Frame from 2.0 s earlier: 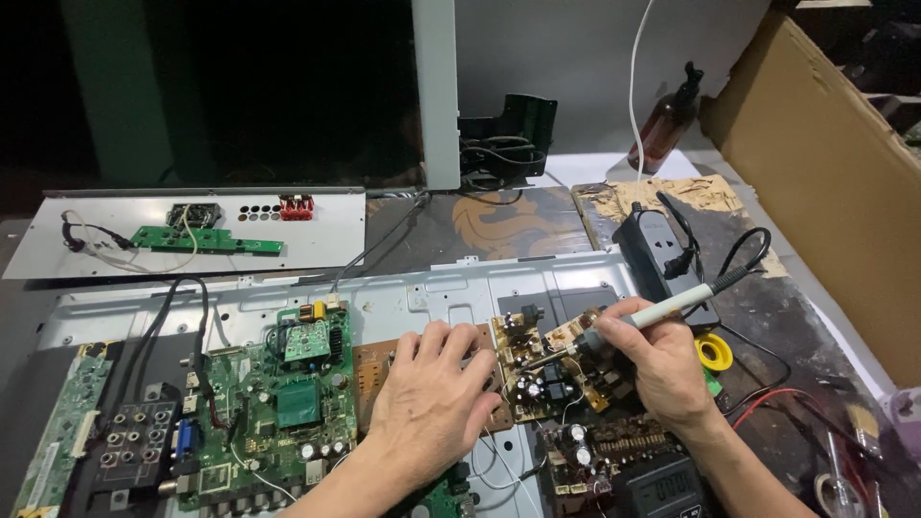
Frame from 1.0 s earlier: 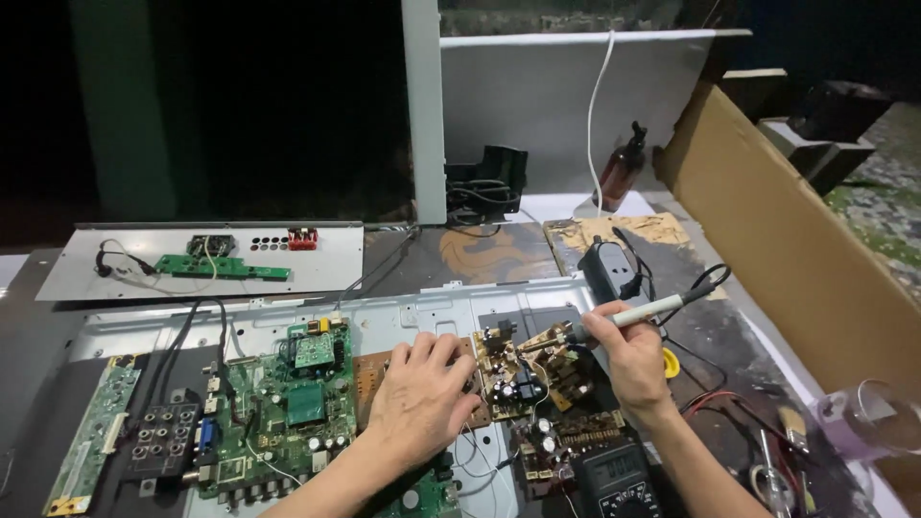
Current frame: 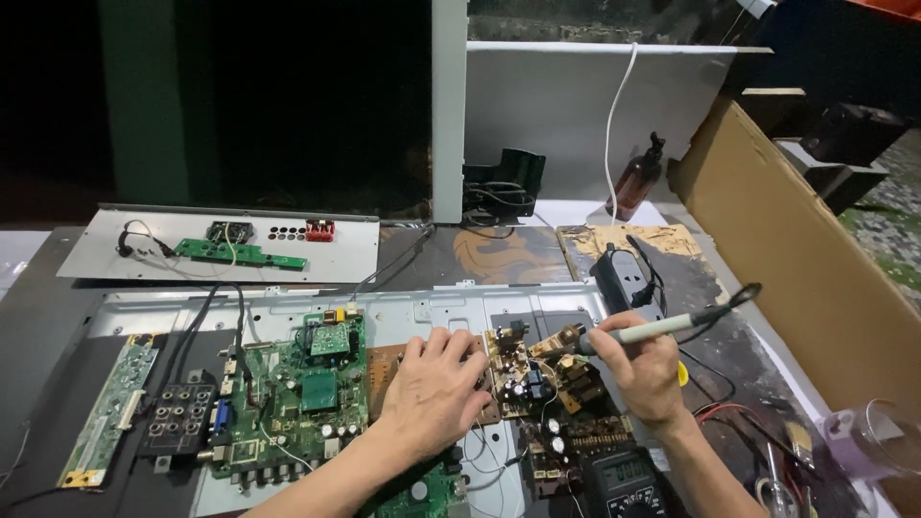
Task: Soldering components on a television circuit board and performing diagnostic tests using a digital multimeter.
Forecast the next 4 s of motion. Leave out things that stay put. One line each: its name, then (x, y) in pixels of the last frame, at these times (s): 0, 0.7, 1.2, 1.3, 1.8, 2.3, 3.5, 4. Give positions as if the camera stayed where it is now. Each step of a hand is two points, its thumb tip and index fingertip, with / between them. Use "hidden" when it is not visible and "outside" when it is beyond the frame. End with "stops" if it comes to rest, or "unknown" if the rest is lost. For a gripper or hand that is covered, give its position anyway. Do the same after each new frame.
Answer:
soldering iron with pale grey handle: (622, 335) (605, 341) stops
left hand: (486, 397)/(474, 362) (485, 397)/(476, 360) (483, 396)/(471, 364) (479, 393)/(471, 366) (482, 392)/(473, 362) (477, 387)/(472, 363) (468, 384)/(470, 372) (469, 385)/(470, 372)

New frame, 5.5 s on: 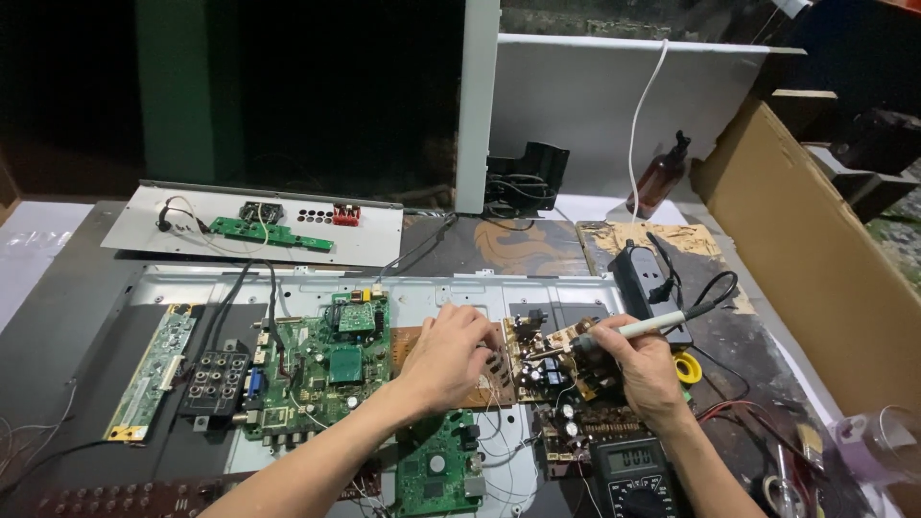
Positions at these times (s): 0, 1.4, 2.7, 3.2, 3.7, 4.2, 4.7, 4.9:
soldering iron with pale grey handle: (620, 332) (628, 331) (715, 377) (698, 383) (717, 405) stops
left hand: (486, 355)/(490, 355) (472, 353)/(489, 351) (478, 350)/(488, 349) (476, 348)/(489, 354) (479, 349)/(484, 338) (484, 362)/(480, 349) (509, 399)/(510, 384) (526, 415)/(527, 405)
right hand: (591, 328)/(591, 333) (597, 327)/(593, 328) (715, 358)/(704, 378) (698, 364)/(690, 400) (749, 388)/(739, 416) outside outside outside

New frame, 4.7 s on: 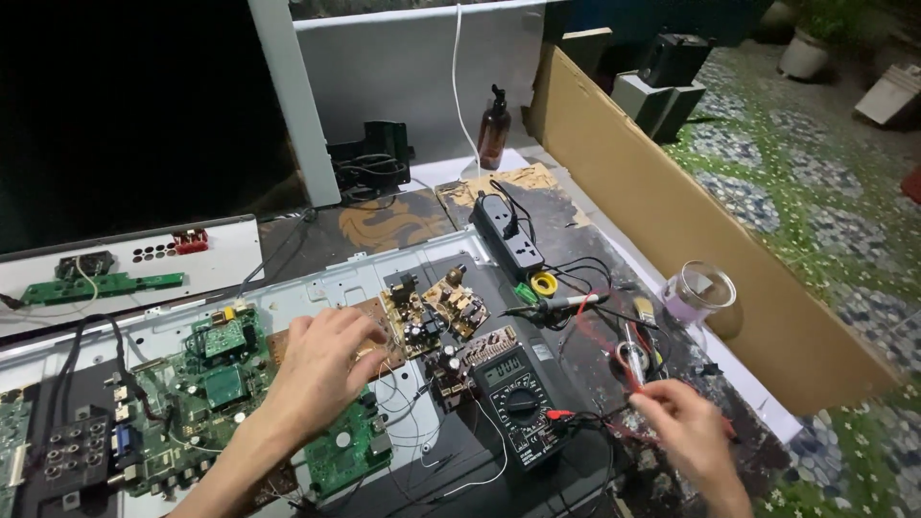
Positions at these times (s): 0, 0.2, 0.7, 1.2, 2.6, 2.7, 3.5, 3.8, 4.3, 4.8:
red multimeter probe: (694, 406) (690, 379) (703, 365) (668, 346) (736, 342) (699, 337) (495, 346) (475, 339) (418, 372) (444, 347)
black multimeter probe: hidden hidden hidden hidden hidden hidden (331, 499) (281, 451) (256, 435) (308, 414)
left hand: (387, 359)/(386, 346) (402, 366)/(402, 358) (403, 375)/(403, 361) (507, 400)/(505, 387) (472, 401)/(482, 381) (448, 413)/(453, 396) (380, 505)/(373, 500) (323, 428)/(320, 425) (285, 419)/(291, 401) (331, 399)/(334, 385)
right hand: (636, 399)/(634, 398) (686, 370)/(686, 370) (705, 348)/(706, 349) (653, 333)/(658, 340) (745, 330)/(740, 338) (710, 331)/(708, 332) (497, 334)/(493, 338) (469, 334)/(466, 338) (404, 380)/(392, 371) (434, 350)/(425, 342)

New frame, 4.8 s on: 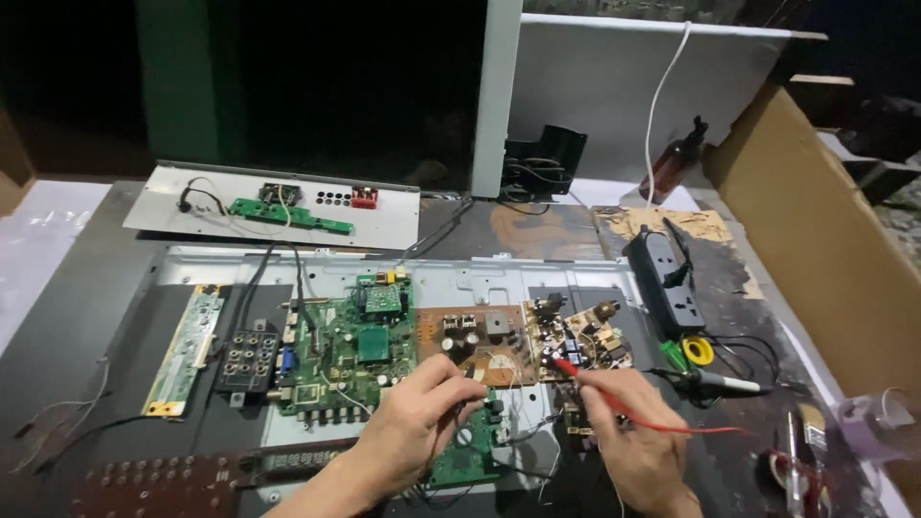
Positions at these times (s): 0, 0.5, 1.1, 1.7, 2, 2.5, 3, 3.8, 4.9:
black digital multimeter: (654, 479) (654, 479) (654, 479) (654, 479) (654, 479) (654, 479) (654, 479) hidden (539, 453)
red multimeter probe: (600, 390) (528, 400) (532, 394) (532, 389) (530, 392) (675, 356) (664, 323) (672, 325) (649, 359)
black multimeter probe: (455, 407) (464, 381) (479, 372) (475, 373) (475, 371) (469, 368) (465, 377) (453, 386) (453, 386)
left hand: (478, 401)/(483, 388) (470, 398)/(475, 388) (472, 395)/(487, 373) (467, 391)/(482, 373) (471, 393)/(482, 376) (469, 396)/(478, 374) (471, 401)/(475, 382) outside (557, 413)/(548, 383)
right hand: (588, 388)/(580, 377) (523, 425)/(513, 398) (531, 419)/(517, 392) (532, 417)/(521, 384) (529, 419)/(517, 386) (677, 360)/(664, 343) (651, 317)/(644, 306) (661, 318)/(653, 308) (639, 358)/(624, 348)

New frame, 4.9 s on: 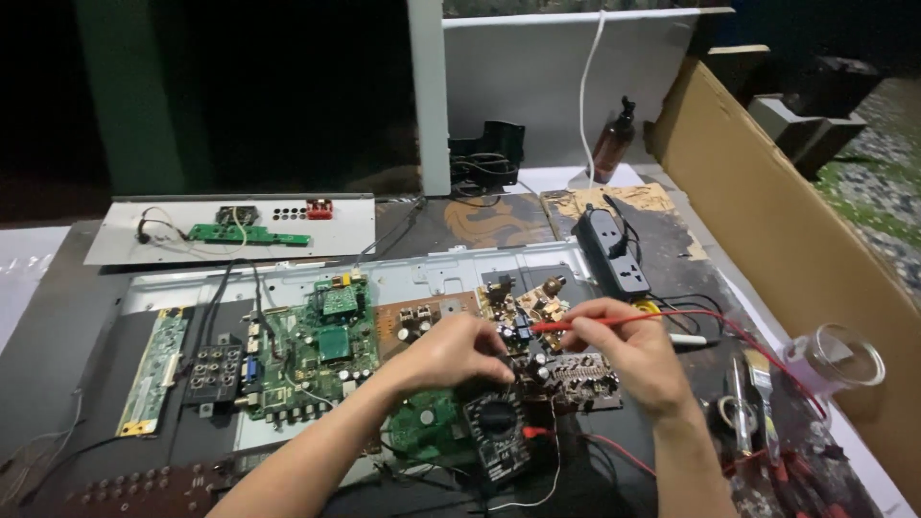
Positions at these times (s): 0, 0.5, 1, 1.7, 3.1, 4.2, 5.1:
red multimeter probe: (583, 324) (563, 319) (539, 310) (523, 330) (517, 334) stops
black multimeter probe: (411, 374) (411, 374) (411, 374) (417, 370) (417, 353) stops
left hand: (510, 386)/(503, 361) (503, 354)/(498, 345) (362, 440)/(409, 414) (368, 397)/(418, 392) (411, 375)/(422, 351) stops
right hand: (573, 324)/(561, 318) (565, 310)/(550, 312) (538, 306)/(527, 310) (517, 331)/(509, 330) (511, 337)/(502, 332) (506, 340)/(499, 338) (513, 337)/(509, 343)

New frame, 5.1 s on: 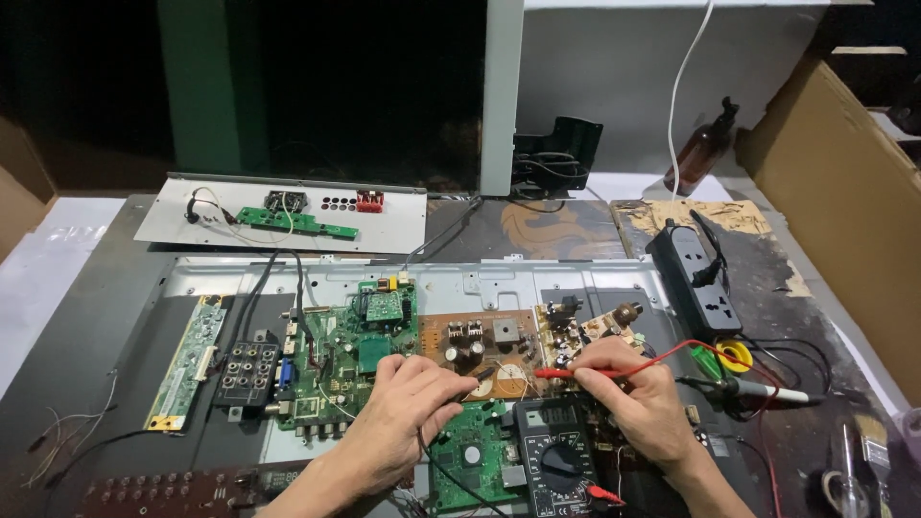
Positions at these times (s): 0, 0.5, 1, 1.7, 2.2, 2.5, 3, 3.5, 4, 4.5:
red multimeter probe: (587, 374) (587, 376) (586, 372) (585, 364) (593, 353) (602, 350) (602, 349) (589, 349) (585, 329) (571, 321)
right hand: (581, 373)/(574, 379) (582, 372)/(576, 384) (576, 372)/(570, 373) (579, 367)/(565, 359) (596, 352)/(587, 343) (608, 338)/(596, 336) (598, 347)/(592, 341) (590, 356)/(577, 344) (587, 317)/(575, 327) (572, 304)/(574, 323)

